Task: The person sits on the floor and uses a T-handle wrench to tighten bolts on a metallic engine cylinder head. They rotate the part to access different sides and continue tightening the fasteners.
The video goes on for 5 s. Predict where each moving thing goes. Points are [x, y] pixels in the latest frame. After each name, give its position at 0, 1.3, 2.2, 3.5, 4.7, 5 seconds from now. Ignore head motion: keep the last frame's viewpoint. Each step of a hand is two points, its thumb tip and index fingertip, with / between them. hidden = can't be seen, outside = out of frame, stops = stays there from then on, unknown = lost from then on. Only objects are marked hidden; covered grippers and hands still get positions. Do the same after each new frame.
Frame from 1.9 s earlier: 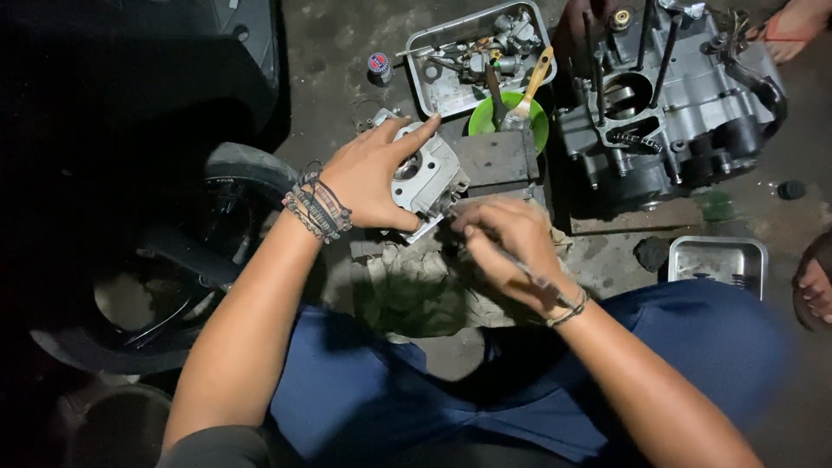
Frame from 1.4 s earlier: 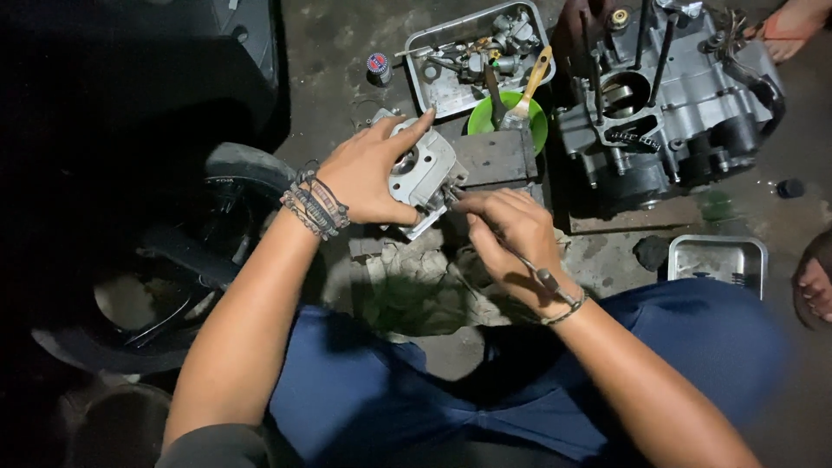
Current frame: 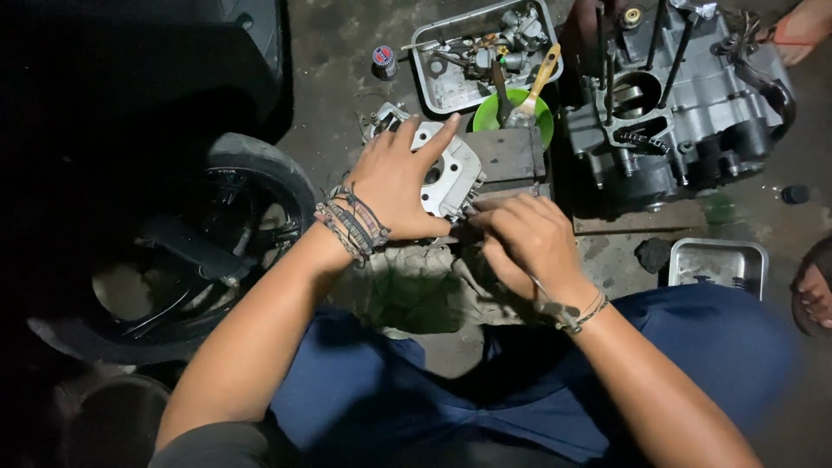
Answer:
silver engine cylinder head: [439, 178] [439, 179] [438, 180] [429, 201] stops
metal T-handle wrench: [525, 272] [538, 265] [530, 266] [553, 244] [549, 257] [545, 259]
left hand: [441, 225]/[455, 117] [442, 230]/[452, 116] [442, 232]/[453, 118] [435, 239]/[443, 165] stops
right hand: [479, 230]/[475, 228] [490, 225]/[475, 229] [492, 228]/[479, 236] [508, 218]/[495, 228] [501, 224]/[491, 238] [494, 220]/[489, 231]

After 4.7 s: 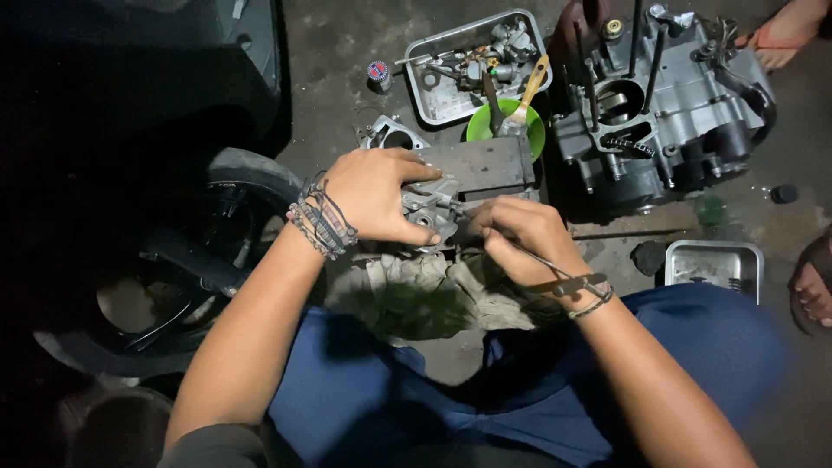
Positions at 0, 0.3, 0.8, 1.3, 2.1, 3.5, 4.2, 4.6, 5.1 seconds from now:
metal T-handle wrench: [536, 257] [532, 259] [537, 254] [529, 267] [511, 276] [532, 229] [564, 236] [504, 252] [520, 244]
left hand: [433, 240]/[435, 176] [430, 233]/[430, 172] [430, 230]/[429, 172] [429, 227]/[427, 171] [431, 222]/[423, 168] [429, 240]/[436, 175] [426, 224]/[423, 169] [431, 224]/[421, 177] [438, 231]/[421, 159]
right hand: [488, 227]/[479, 241] [482, 223]/[477, 234] [484, 223]/[479, 230] [475, 232]/[468, 234] [468, 240]/[462, 229] [495, 221]/[480, 225] [512, 198]/[498, 197] [468, 214]/[455, 191] [479, 210]/[468, 185]

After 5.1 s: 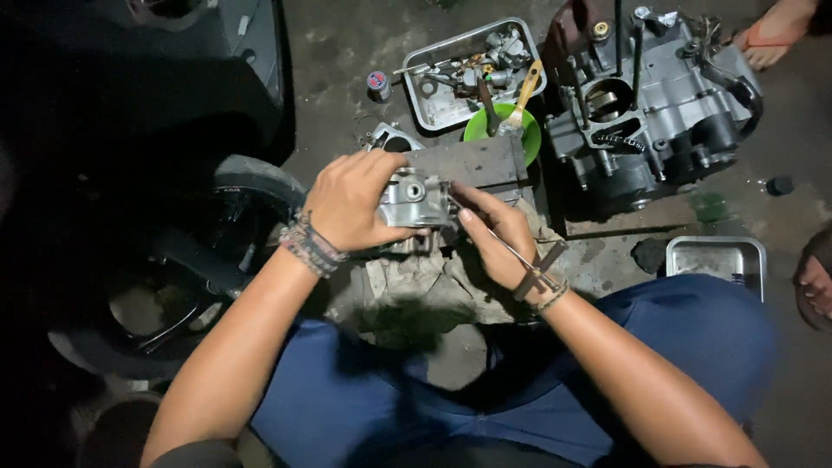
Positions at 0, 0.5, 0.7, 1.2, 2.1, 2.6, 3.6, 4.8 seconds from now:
silver engine cylinder head: [408, 208] [394, 226] [396, 227] [394, 221] [394, 226] [387, 214] stops
metal T-handle wrench: [506, 244] [528, 232] [525, 234] [522, 236] [516, 253] [508, 251] [500, 261] [503, 235]
left hand: [425, 234]/[405, 164] [409, 249]/[397, 180] [413, 248]/[401, 178] [410, 237]/[399, 174] [411, 241]/[407, 185] [402, 209]/[396, 171] [399, 196]/[391, 164] [409, 212]/[400, 171]
right hand: [465, 212]/[454, 188] [485, 221]/[464, 215] [476, 222]/[455, 217] [473, 220]/[457, 222] [468, 232]/[457, 243] [461, 223]/[454, 231] [451, 232]/[439, 227] [465, 214]/[445, 211]

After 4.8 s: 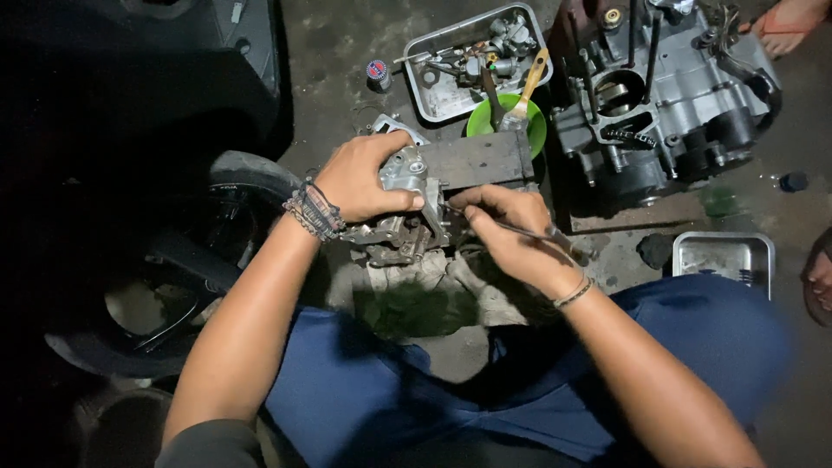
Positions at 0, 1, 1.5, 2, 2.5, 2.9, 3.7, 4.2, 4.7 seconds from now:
silver engine cylinder head: [400, 205] [401, 200] [402, 202] [398, 209] [403, 211] [397, 202] [389, 218] [399, 213] [407, 214]
metal T-handle wrench: [515, 229] [516, 222] [520, 223] [524, 232] [523, 220] [527, 234] [541, 226] [525, 224] [528, 225]
left hand: [419, 204]/[409, 162] [421, 198]/[409, 158] [423, 202]/[412, 159] [416, 216]/[414, 167] [421, 214]/[415, 167] [414, 196]/[413, 156] [406, 185]/[417, 167] [427, 173]/[430, 159] [442, 177]/[442, 172]
right hand: [476, 206]/[455, 203] [478, 196]/[460, 188] [478, 198]/[463, 197] [479, 212]/[457, 212] [482, 203]/[465, 201] [475, 209]/[462, 207] [481, 207]/[472, 201] [474, 207]/[465, 205] [474, 216]/[467, 217]

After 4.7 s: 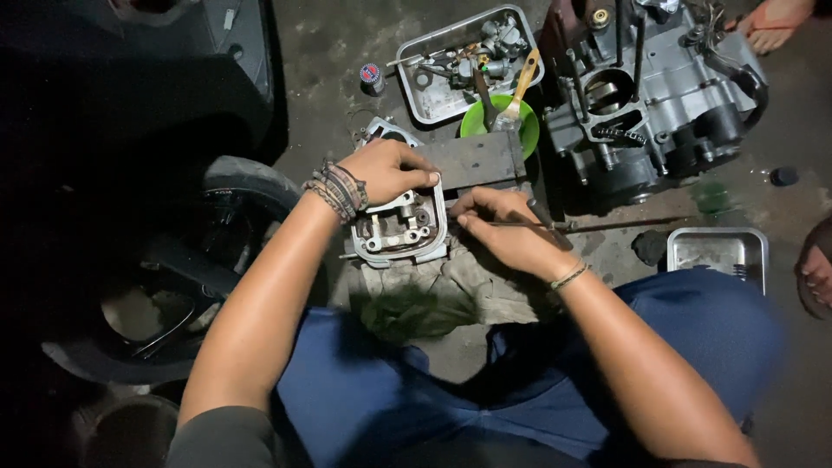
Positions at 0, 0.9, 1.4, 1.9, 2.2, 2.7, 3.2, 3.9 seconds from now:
silver engine cylinder head: [399, 217] [394, 209] [384, 200] [384, 202] [384, 202] [381, 197] [381, 188] [380, 174]
metal T-handle wrench: [517, 225] [513, 230] [520, 238] [513, 239] [512, 245] [507, 251] [518, 219] [524, 205]
left hand: [433, 180]/[433, 175] [416, 238]/[401, 162] [394, 215]/[394, 153] [392, 221]/[395, 160] [391, 219]/[395, 159] [390, 208]/[392, 154] [389, 190]/[390, 149] [374, 152]/[377, 126]
right hand: [465, 217]/[458, 219] [469, 224]/[460, 219] [466, 224]/[452, 217] [461, 220]/[450, 220] [458, 223]/[451, 225] [453, 222]/[447, 227] [458, 200]/[449, 196] [473, 183]/[462, 175]

